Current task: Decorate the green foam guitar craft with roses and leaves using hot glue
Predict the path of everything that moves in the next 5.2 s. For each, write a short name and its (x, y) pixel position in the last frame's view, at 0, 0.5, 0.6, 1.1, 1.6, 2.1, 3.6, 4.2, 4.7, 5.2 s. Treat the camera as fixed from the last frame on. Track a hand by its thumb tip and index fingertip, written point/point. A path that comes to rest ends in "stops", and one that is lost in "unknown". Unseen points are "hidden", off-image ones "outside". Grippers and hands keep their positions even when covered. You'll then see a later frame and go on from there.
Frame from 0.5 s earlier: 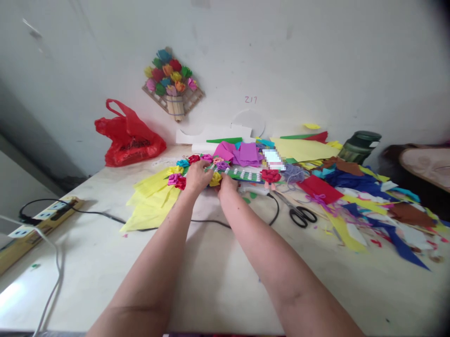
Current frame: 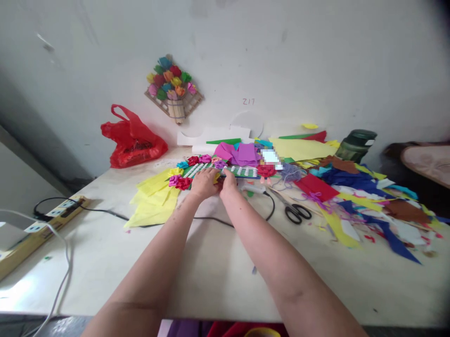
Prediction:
white hot glue gun: hidden hidden hidden (241, 184) (243, 186) (255, 166) (230, 159) stops
left hand: (217, 184)/(220, 173) (212, 183)/(218, 176) (213, 183)/(218, 176) (216, 176)/(218, 169) (219, 178)/(220, 172) (217, 180)/(216, 173) (214, 180)/(215, 177) stops

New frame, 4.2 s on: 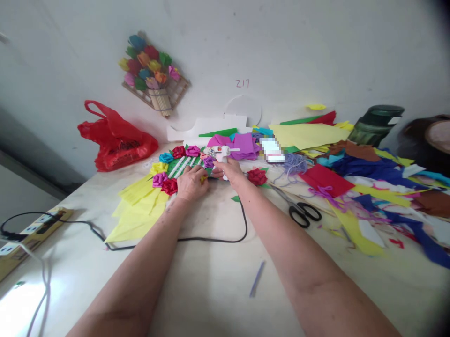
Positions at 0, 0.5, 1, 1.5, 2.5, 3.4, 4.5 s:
right hand: (212, 160)/(214, 162) (213, 162)/(213, 162) (212, 162)/(213, 162) (221, 158)/(223, 161) (219, 162)/(227, 165) (214, 174)/(222, 172) (215, 173)/(221, 172)

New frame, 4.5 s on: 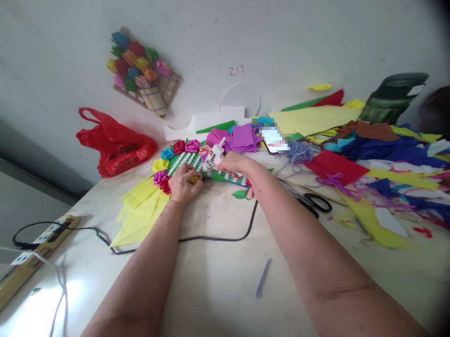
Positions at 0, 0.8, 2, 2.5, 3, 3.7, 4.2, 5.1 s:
green foam guitar craft with roses: (195, 165) (194, 164) (197, 164) (194, 165) (191, 166) (186, 170) stops
white hot glue gun: (214, 155) (217, 152) (221, 142) (229, 146) (210, 162) (152, 163) (104, 176) (98, 201)
right hand: (213, 170)/(220, 168) (216, 166)/(221, 168) (214, 154)/(219, 159) (219, 155)/(223, 161) (215, 179)/(209, 164) (146, 180)/(156, 159) (129, 202)/(132, 182) (144, 201)/(140, 194)

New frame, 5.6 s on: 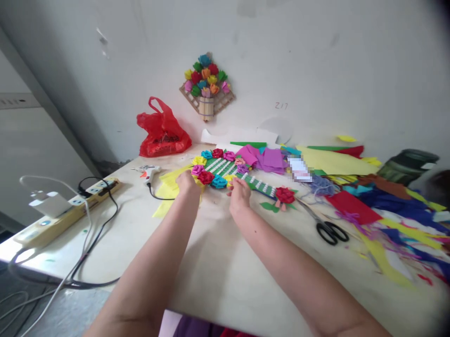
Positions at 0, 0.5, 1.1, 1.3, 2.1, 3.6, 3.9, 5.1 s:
green foam guitar craft with roses: (226, 169) (228, 170) (235, 169) (236, 169) (243, 174) (241, 183) (241, 194) (242, 198)
right hand: (232, 181)/(231, 178) (262, 184)/(261, 182) (250, 183)/(248, 183) (253, 180)/(248, 180) (258, 175)/(253, 177) (263, 176)/(263, 174) (260, 185)/(257, 177) unknown

